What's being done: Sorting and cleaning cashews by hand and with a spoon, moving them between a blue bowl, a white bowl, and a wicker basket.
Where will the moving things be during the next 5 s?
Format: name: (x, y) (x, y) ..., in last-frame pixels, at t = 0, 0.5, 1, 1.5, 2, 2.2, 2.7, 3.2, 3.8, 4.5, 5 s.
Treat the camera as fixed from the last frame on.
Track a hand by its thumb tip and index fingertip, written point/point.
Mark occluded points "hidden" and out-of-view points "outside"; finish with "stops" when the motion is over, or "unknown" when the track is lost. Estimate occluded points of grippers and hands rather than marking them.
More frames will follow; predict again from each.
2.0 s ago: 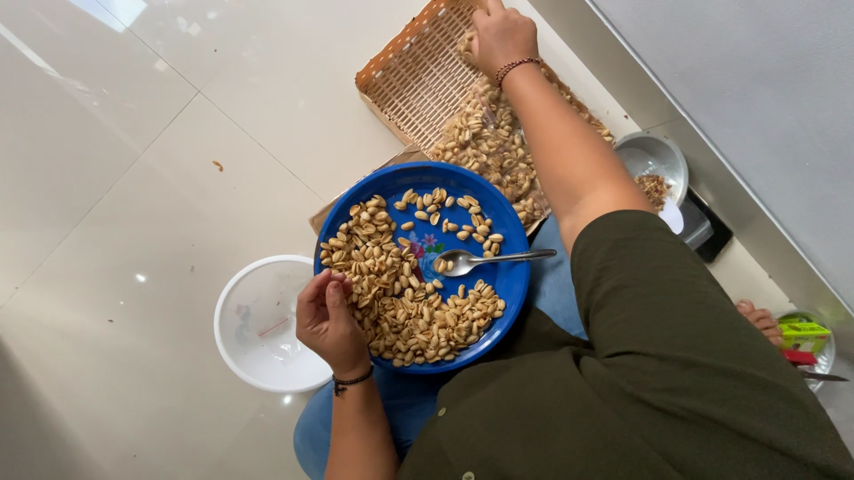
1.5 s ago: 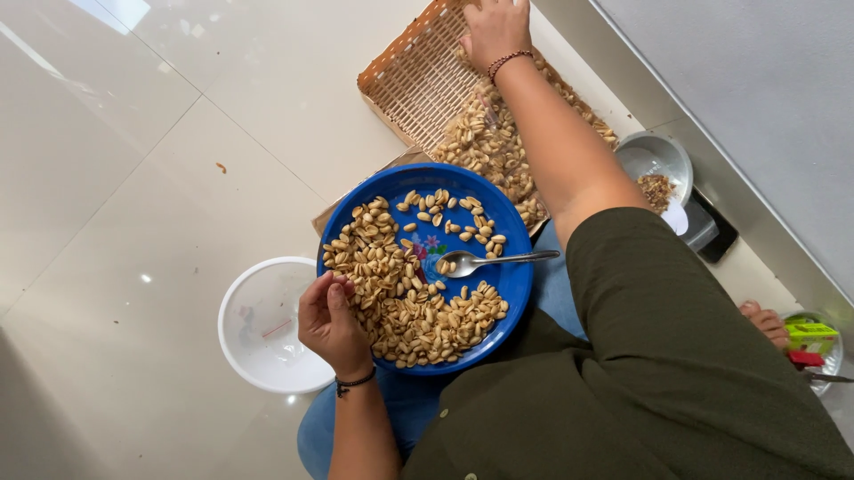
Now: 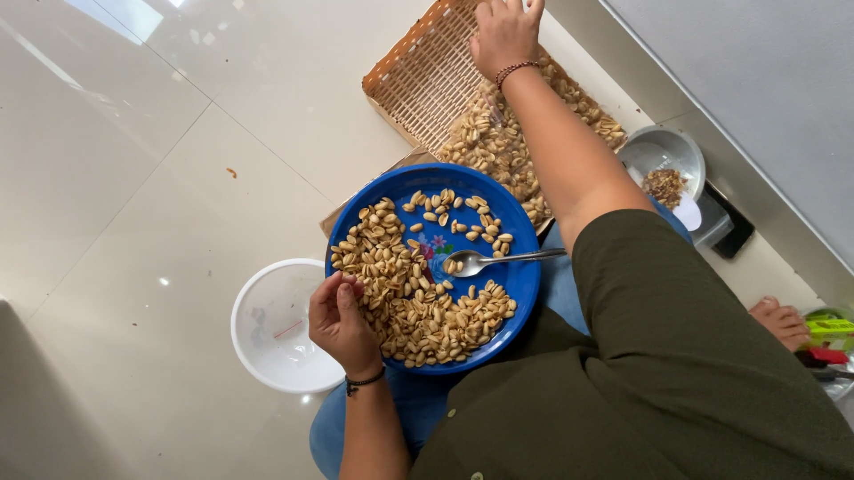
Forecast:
small clear plastic bag of nuts: hidden hidden hidden hidden (294, 343) (364, 332) (422, 299) (443, 291) (441, 306) (448, 313) (448, 314)
left hand: (343, 287)/(339, 275) (340, 288)/(337, 276) (250, 313)/(240, 309) (337, 303)/(319, 290) (280, 333)/(266, 333) (322, 328)/(311, 330) (408, 306)/(371, 298) (445, 304)/(438, 299) (435, 317)/(431, 308) (460, 319)/(435, 284) (455, 311)/(441, 291)
right hand: (475, 29)/(486, 8) (494, 39)/(507, 45) (560, 154)/(576, 161) (530, 155)/(542, 157) (531, 145)/(534, 148) (472, 260)/(461, 256) (441, 295)/(439, 297) (453, 313)/(466, 313) (453, 308)/(452, 305) (452, 303)/(440, 310) (458, 306)/(449, 313)

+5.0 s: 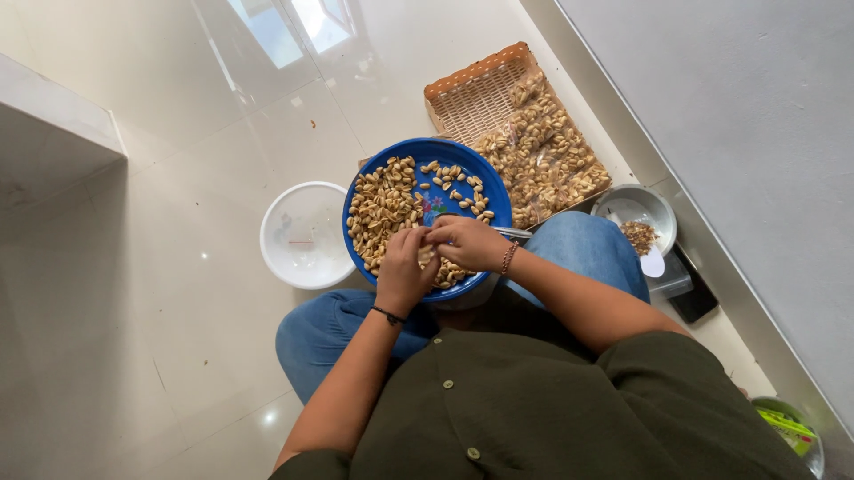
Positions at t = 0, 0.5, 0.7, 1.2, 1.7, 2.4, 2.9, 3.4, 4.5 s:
metal spoon: (502, 231) (486, 228) (485, 230) (451, 210) (437, 213) (438, 201) (395, 239) (477, 203) (420, 221)
small clear plastic bag of nuts: (427, 252) (383, 245) (385, 245) (383, 242) (384, 245) (390, 247) (392, 251) (390, 247) (395, 243)
left hand: (435, 257)/(429, 230) (399, 241)/(381, 221) (403, 244)/(382, 224) (403, 243)/(376, 219) (403, 243)/(379, 219) (407, 246)/(385, 222) (409, 249)/(392, 230) (406, 247)/(388, 226) (410, 247)/(388, 224)
right hand: (438, 246)/(428, 249) (516, 245)/(533, 227) (521, 243)/(528, 228) (490, 194)/(476, 190) (468, 185)/(459, 187) (475, 172)/(466, 173) (417, 232)/(410, 227) (509, 176)/(499, 178) (454, 205)/(444, 204)

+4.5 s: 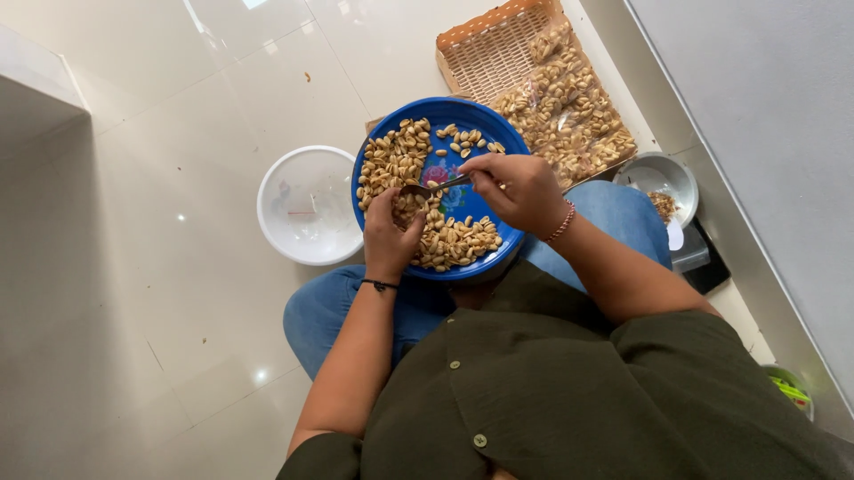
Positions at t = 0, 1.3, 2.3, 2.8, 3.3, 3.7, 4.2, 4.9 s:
metal spoon: (442, 185) (506, 167) stops
small clear plastic bag of nuts: (407, 209) (417, 205) (426, 203) (424, 198) (420, 201) (419, 201) (432, 200) (534, 24)
left hand: (422, 213)/(399, 189) (417, 218)/(412, 211) (425, 217)/(424, 211) (422, 213)/(425, 208) (416, 211)/(406, 198) (425, 212)/(417, 186) (422, 220)/(421, 205) (390, 193)/(371, 170)
right hand: (477, 168)/(466, 168) (423, 213)/(421, 205) (433, 209)/(433, 211) (430, 210)/(431, 205) (431, 211)/(435, 200) (434, 208)/(439, 200) (435, 220)/(428, 176) (530, 23)/(542, 23)

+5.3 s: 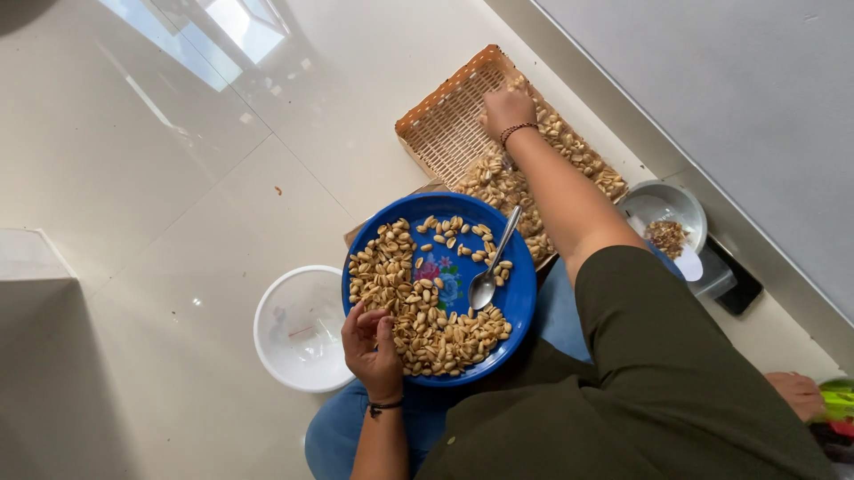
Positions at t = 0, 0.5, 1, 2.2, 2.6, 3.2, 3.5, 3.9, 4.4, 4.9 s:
left hand: (387, 322)/(362, 304) (383, 320)/(358, 304) (349, 319)/(325, 313) (331, 324)/(322, 310) (336, 320)/(327, 307) (337, 320)/(328, 306) (335, 322)/(326, 308) (287, 337)/(275, 334) (365, 320)/(337, 300) (387, 326)/(365, 319)
right hand: (486, 116)/(497, 113) (483, 101)/(503, 92) (584, 170)/(586, 166) (494, 102)/(522, 88) (494, 106)/(501, 113) (488, 121)/(501, 108) (495, 114)/(505, 106) (554, 178)/(561, 175) (563, 211)/(567, 209) (557, 212)/(561, 210)

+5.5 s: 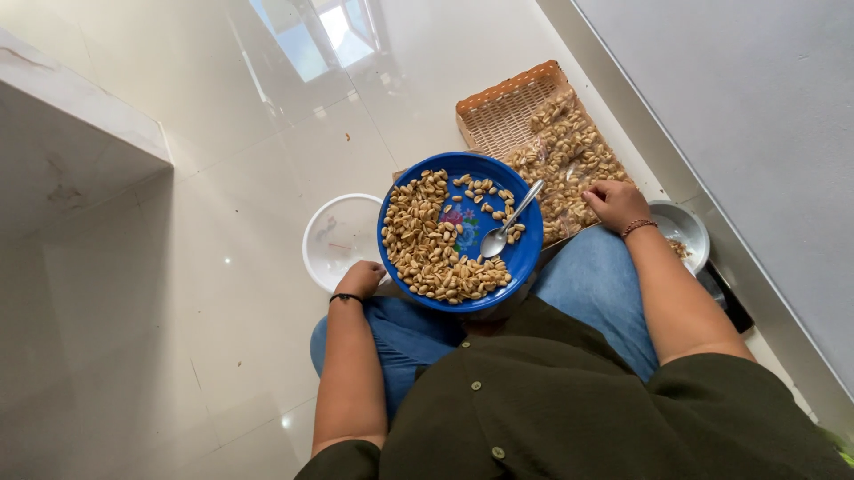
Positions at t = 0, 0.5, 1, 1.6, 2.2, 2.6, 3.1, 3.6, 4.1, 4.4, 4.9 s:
small clear plastic bag: hidden hidden (361, 230) (448, 226) (458, 257) (457, 257) (461, 260) (451, 261) (447, 249) stops
left hand: (382, 270)/(384, 271) (365, 242)/(340, 249) (355, 220)/(356, 213) (441, 228)/(423, 201) (460, 258)/(458, 255) (459, 267)/(455, 265) (459, 269)/(458, 269) (441, 256)/(441, 262) (435, 247)/(431, 257) (455, 250)/(453, 254) (451, 259)/(445, 224)
right hand: (587, 197)/(591, 196) (585, 196)/(587, 196) (533, 190)/(528, 188) (464, 219)/(470, 232) (462, 249)/(476, 248) (460, 254)/(474, 251) (463, 257)/(476, 254) (454, 248)/(458, 249) (456, 249)/(459, 250) (459, 242)/(454, 247) (449, 258)/(442, 251)

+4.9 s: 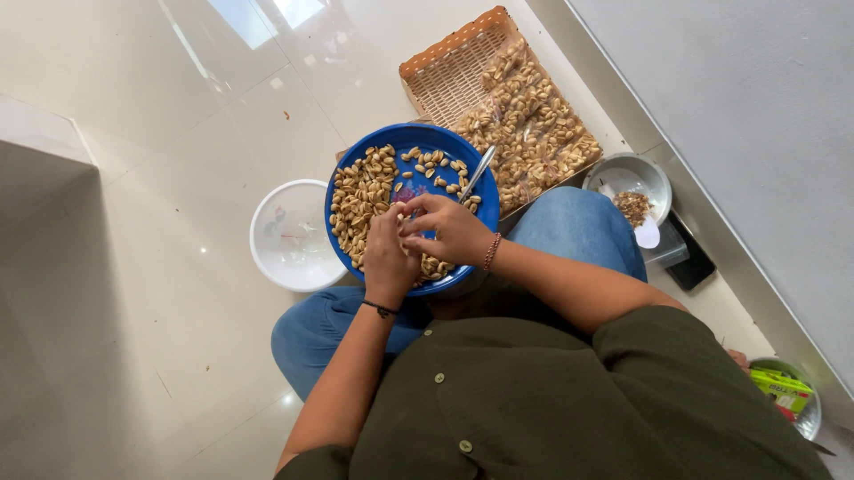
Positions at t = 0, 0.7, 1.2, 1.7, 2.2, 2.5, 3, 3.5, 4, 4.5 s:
metal spoon: (472, 183) (472, 183) (472, 183) (471, 194) (465, 175) (437, 197) (418, 198) (440, 184) (407, 223) (387, 238)
small clear plastic bag: (404, 233) (401, 233) (383, 231) (370, 229) (365, 228) (367, 228) (368, 228) (372, 229) (393, 231) (392, 237)
left hand: (412, 240)/(401, 205) (414, 239)/(400, 213) (393, 226)/(380, 225) (385, 220)/(368, 221) (380, 218)/(363, 218) (384, 218)/(367, 219) (384, 219)/(369, 220) (384, 220)/(371, 220) (399, 230)/(395, 215) (412, 235)/(399, 222)
right hand: (409, 240)/(400, 235) (404, 243)/(400, 241) (452, 171)/(454, 148) (490, 146)/(498, 127) (487, 141)/(489, 140) (458, 170)/(452, 178) (446, 174)/(436, 184) (482, 140)/(468, 155) (419, 224)/(411, 216) (397, 264)/(407, 255)

